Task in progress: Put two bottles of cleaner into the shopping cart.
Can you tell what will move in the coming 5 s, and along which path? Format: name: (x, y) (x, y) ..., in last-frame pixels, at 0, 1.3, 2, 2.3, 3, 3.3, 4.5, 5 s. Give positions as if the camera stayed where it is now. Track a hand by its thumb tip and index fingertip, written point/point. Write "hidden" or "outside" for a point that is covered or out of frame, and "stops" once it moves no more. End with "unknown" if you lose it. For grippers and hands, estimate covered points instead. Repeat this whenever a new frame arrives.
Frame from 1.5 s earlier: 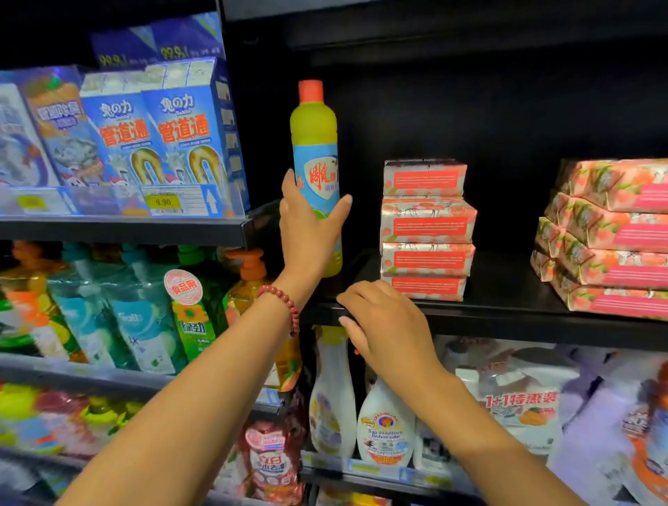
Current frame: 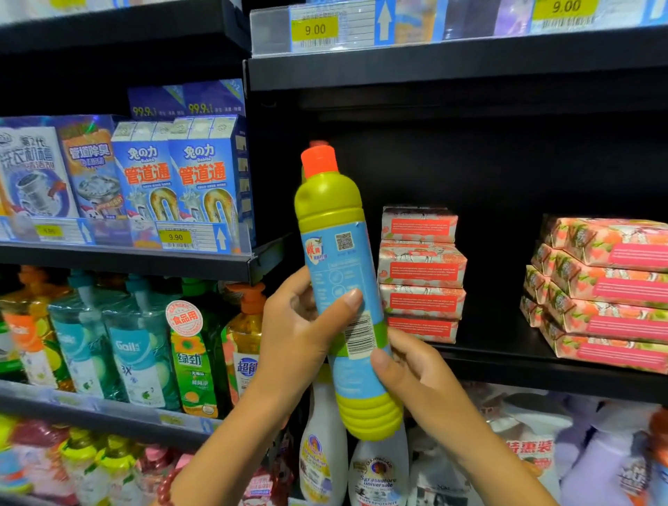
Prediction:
yellow cleaner bottle with red cap: (350, 292) (509, 239) (504, 233) stops
yellow cleaner bottle with red cap: hidden (322, 218) (322, 218) (322, 218) (323, 223) (316, 226) (378, 282) (371, 304)
left hand: (361, 295)/(356, 268) (379, 330)/(370, 330) (371, 337)/(367, 332) (334, 269)/(325, 250) (343, 253)/(320, 247) (342, 259)/(342, 254) (396, 280)/(392, 265) (397, 305)/(384, 289)
right hand: (367, 356)/(342, 327) (485, 301)/(509, 275) (495, 291)/(523, 260) (373, 342)/(372, 330) (359, 369)/(354, 344) (363, 333)/(370, 310) (380, 376)/(382, 344) (478, 256)/(531, 227)

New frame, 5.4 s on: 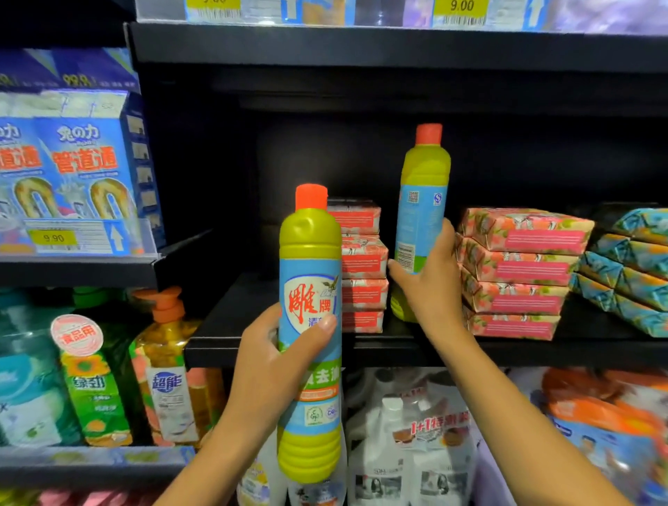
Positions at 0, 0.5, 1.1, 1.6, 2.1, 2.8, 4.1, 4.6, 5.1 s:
yellow cleaner bottle with red cap: (421, 222) (584, 409) hidden hidden hidden hidden outside outside outside
yellow cleaner bottle with red cap: (310, 334) (400, 399) outside hidden hidden hidden outside outside outside
left hand: (334, 325)/(331, 310) (429, 418)/(429, 386) unknown
right hand: (388, 262)/(436, 217) (511, 446)/(550, 396) unknown

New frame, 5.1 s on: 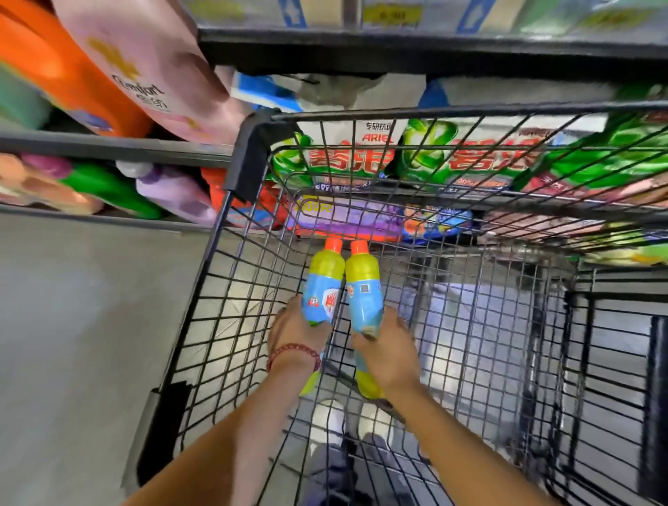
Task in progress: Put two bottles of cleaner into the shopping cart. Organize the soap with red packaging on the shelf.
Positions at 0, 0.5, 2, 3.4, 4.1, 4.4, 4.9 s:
yellow cleaner bottle with red cap: (365, 315) (409, 500) hidden hidden hidden hidden hidden
yellow cleaner bottle with red cap: (319, 311) outside hidden hidden hidden hidden hidden
left hand: (328, 320)/(313, 306) outside unknown
right hand: (357, 329)/(377, 315) outside outside unknown

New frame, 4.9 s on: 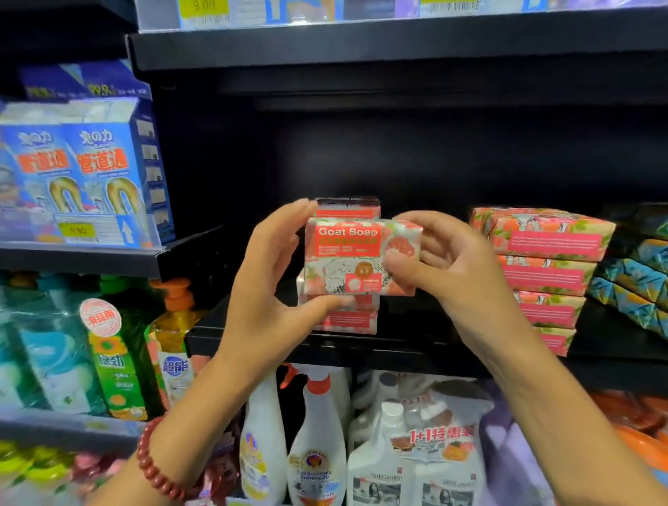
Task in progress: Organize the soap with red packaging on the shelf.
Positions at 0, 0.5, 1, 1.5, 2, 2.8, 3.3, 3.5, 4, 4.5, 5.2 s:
red and white soap bar: (362, 257) (282, 246) (238, 237) (215, 290) (243, 297) (259, 275) (245, 265) stops
red and white soap bar: (342, 303) (342, 303) (342, 303) (342, 303) (342, 303) (342, 303) (337, 290) (321, 289) (304, 256) (305, 269) (293, 281)
left hand: (355, 294)/(316, 204) (282, 277)/(273, 220) (247, 274)/(248, 199) (232, 324)/(236, 281) (256, 322)/(249, 275) (267, 298)/(269, 280) (273, 308)/(281, 317) (262, 267)/(278, 298) (297, 287)/(282, 247) (297, 307)/(297, 243) (293, 320)/(284, 236)
right hand: (382, 256)/(385, 223) (304, 288)/(313, 220) (280, 272)/(285, 227) (318, 309)/(339, 266) (336, 336)/(366, 321) (343, 354)/(368, 289) (342, 306)/(353, 273) (340, 300)/(344, 270) (322, 286)/(344, 214) (336, 284)/(335, 257) (320, 287)/(311, 260)

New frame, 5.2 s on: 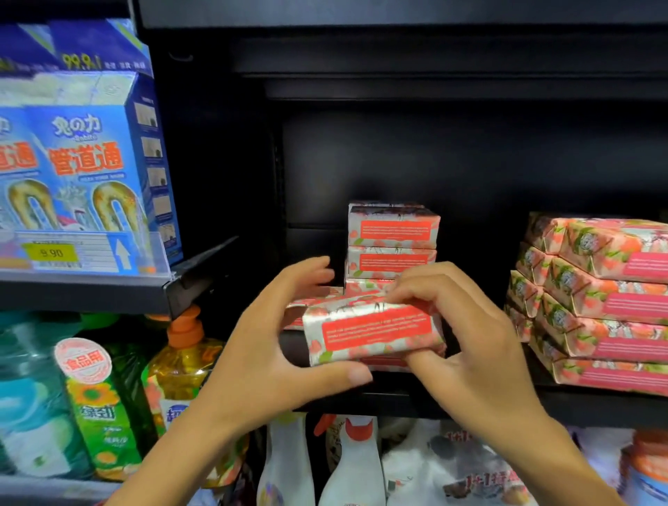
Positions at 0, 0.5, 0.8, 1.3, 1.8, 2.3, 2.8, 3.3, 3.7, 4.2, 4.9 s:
red and white soap bar: (373, 329) (294, 294) (300, 293) (304, 283) stops
red and white soap bar: (384, 364) (384, 364) (384, 364) (384, 364) (384, 364) (398, 350) (377, 329) (387, 335) (368, 335) (363, 336) (295, 242)
left hand: (375, 383)/(341, 260) (311, 329)/(269, 271) (302, 315)/(275, 267) (290, 300)/(283, 268) (326, 351)/(324, 339) (328, 356)/(323, 359) (366, 333)/(347, 310) (372, 380)/(351, 290) (365, 382)/(342, 286) (353, 381)/(336, 282) (305, 268)/(260, 222)
right hand: (396, 329)/(385, 294) (411, 373)/(422, 286) (458, 426)/(427, 322) (413, 383)/(437, 373) (393, 371)/(398, 320) (385, 385)/(391, 307) (384, 370)/(421, 245) (409, 345)/(416, 315) (391, 361)/(398, 258) (373, 353)/(399, 307) (381, 408)/(373, 367)

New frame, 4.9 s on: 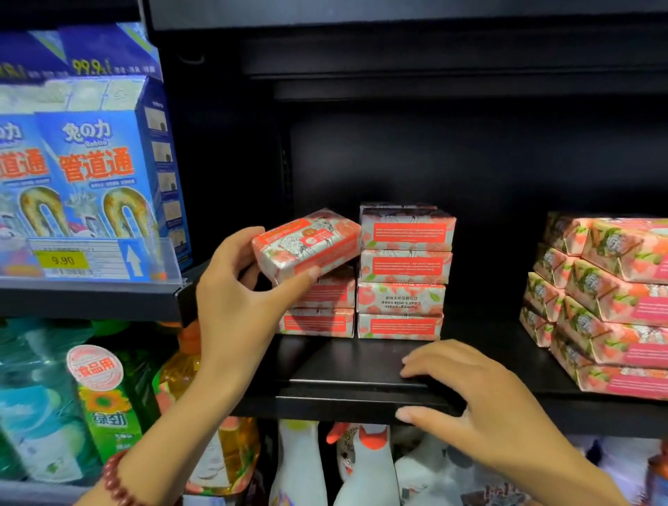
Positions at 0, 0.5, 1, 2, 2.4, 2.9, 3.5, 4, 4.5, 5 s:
red and white soap bar: (308, 246) (312, 259) (317, 261) stops
red and white soap bar: (407, 231) (407, 231) (407, 231) (385, 324) (399, 332) (392, 339) (366, 325) (317, 232) (312, 228) (311, 228)
left hand: (318, 273)/(271, 226) (297, 264)/(293, 239) (356, 369)/(351, 354) (382, 335)/(368, 299) (399, 388)/(374, 300) (393, 385)/(372, 286) (364, 370)/(336, 288) (327, 234)/(277, 191) (296, 237)/(287, 215) (356, 374)/(352, 371)
right hand: (400, 418)/(388, 373) (398, 415)/(392, 377) (402, 258)/(426, 205) (394, 344)/(411, 263) (432, 340)/(427, 311) (415, 374)/(412, 278) (398, 346)/(408, 287) (390, 409)/(380, 373) (404, 412)/(381, 376) (400, 283)/(412, 228)

